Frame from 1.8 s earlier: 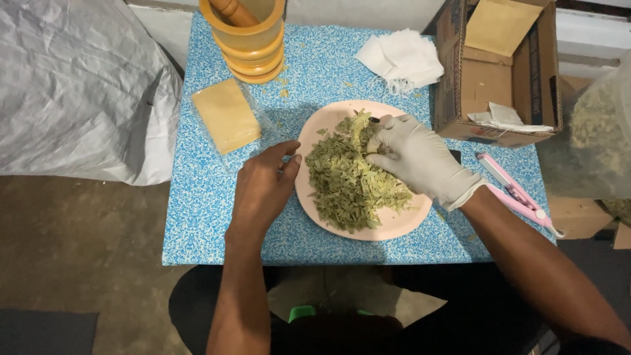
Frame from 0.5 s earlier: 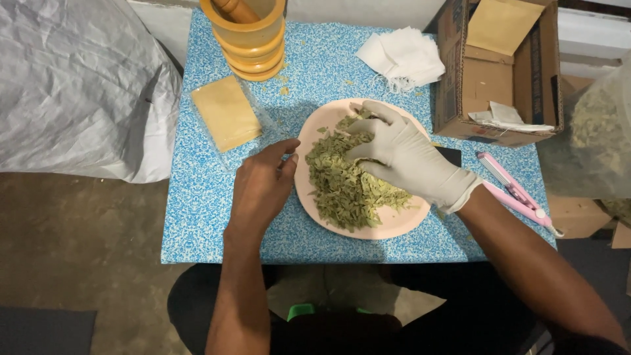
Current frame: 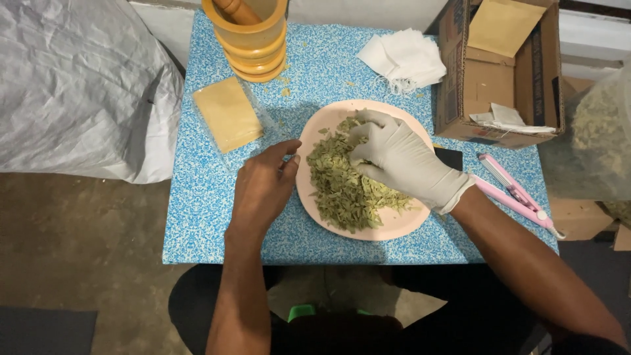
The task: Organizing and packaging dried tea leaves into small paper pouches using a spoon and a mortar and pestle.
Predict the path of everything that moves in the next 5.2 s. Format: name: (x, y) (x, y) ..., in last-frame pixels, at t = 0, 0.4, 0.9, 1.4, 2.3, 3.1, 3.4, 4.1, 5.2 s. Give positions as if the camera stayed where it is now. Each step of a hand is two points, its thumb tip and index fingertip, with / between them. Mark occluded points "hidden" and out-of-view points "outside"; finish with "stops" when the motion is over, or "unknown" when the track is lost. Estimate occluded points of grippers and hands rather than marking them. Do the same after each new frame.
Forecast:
white plastic spoon: hidden hidden (406, 168) hidden hidden (407, 169) (402, 166) (419, 211) (386, 188)
right hand: (352, 166)/(349, 158) (358, 155)/(364, 150) (374, 117)/(383, 114) (331, 171)/(331, 160) (350, 159)/(354, 159) (422, 173)/(440, 166) (412, 165)/(433, 163) (434, 208)/(432, 207) (394, 190)/(396, 186)

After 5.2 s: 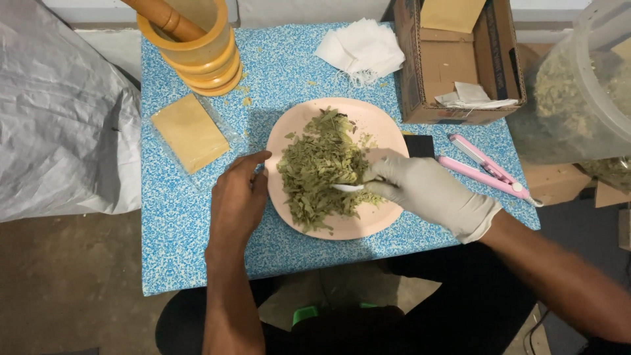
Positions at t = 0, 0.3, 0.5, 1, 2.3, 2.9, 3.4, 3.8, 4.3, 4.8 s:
white plastic spoon: (355, 187) (373, 176) (359, 164) (350, 172) (364, 150) (364, 150) (364, 150) (364, 150) (364, 150) (374, 146)
pile of dried tea leaves: (323, 174) (323, 172) (324, 173) (323, 172) (309, 179) (311, 177) (312, 181) (321, 178) (327, 173) (327, 173)
right hand: (365, 187)/(368, 182) (387, 176)/(390, 178) (373, 165)/(374, 167) (360, 169)/(362, 166) (307, 192)/(296, 190) (297, 199)/(294, 196) (298, 185)/(306, 180) (310, 156)/(315, 157) (342, 108)/(345, 105) (367, 135)/(372, 139)

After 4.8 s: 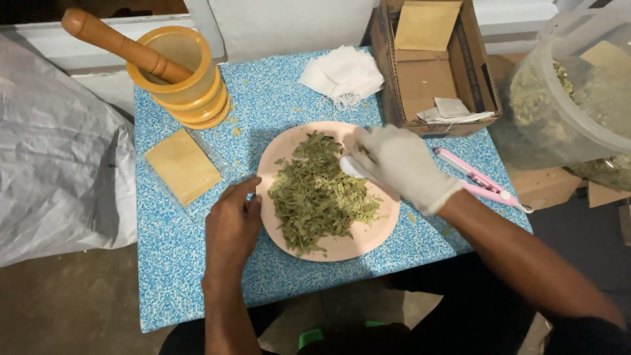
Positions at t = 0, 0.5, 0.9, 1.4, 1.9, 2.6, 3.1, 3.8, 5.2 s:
white plastic spoon: (355, 170) (361, 172) (371, 169) (351, 180) (339, 193) (386, 192) (358, 190) (322, 177) (354, 157)
right hand: (352, 156)/(358, 159) (372, 178)/(387, 169) (382, 168)/(388, 169) (357, 182)/(360, 177) (347, 188)/(353, 172) (396, 185)/(401, 187) (366, 186)/(362, 182) (342, 160)/(352, 171) (372, 157)/(373, 151)

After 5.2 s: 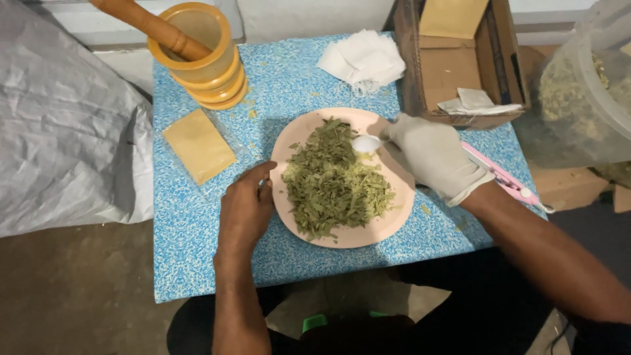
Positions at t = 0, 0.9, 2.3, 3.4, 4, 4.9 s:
white plastic spoon: (373, 143) (372, 172) (371, 141) (372, 177) (357, 155) (347, 176)
right hand: (390, 146)/(391, 140) (392, 165)/(384, 167) (386, 143)/(393, 145) (379, 171)/(371, 169) (378, 156)/(376, 152) (357, 168)/(360, 166)

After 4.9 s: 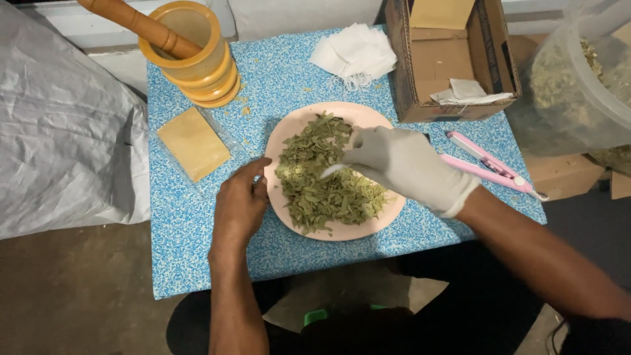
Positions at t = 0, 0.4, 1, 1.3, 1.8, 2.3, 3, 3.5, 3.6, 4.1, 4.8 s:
white plastic spoon: (338, 168) (402, 165) (356, 172) (346, 158) (395, 201) (358, 171) (331, 161) (377, 143) (378, 153) (372, 157) (333, 179)
right hand: (348, 160)/(351, 158) (416, 164)/(439, 169) (365, 165)/(370, 163) (364, 143)/(377, 159) (407, 187)/(412, 193) (355, 163)/(371, 163) (345, 154)/(352, 155) (395, 144)/(400, 147) (396, 154)/(399, 155) (391, 158)/(392, 156) (353, 177)/(350, 175)

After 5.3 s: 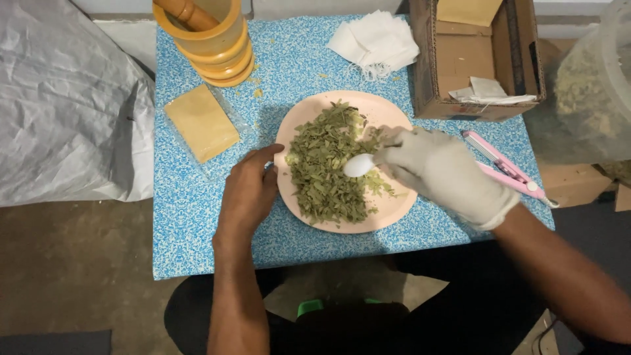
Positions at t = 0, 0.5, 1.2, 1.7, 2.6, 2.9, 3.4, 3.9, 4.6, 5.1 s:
white plastic spoon: (365, 163) (374, 157) (379, 159) (388, 145) (371, 159) (389, 152) (369, 143) (397, 173) (388, 165) (366, 174)
left hand: (271, 168)/(280, 146) (272, 167)/(281, 146) (273, 168)/(283, 146) (272, 168)/(283, 146) (271, 168)/(282, 145) (272, 167)/(282, 145) (273, 168)/(284, 144) (273, 164)/(285, 142) (272, 163)/(284, 139) (275, 143)/(292, 119)
right hand: (384, 166)/(385, 165) (396, 161)/(398, 156) (399, 158)/(399, 161) (406, 147)/(405, 146) (386, 156)/(391, 158) (407, 152)/(410, 160) (387, 143)/(388, 148) (416, 162)/(412, 168) (407, 166)/(409, 173) (380, 173)/(379, 173)

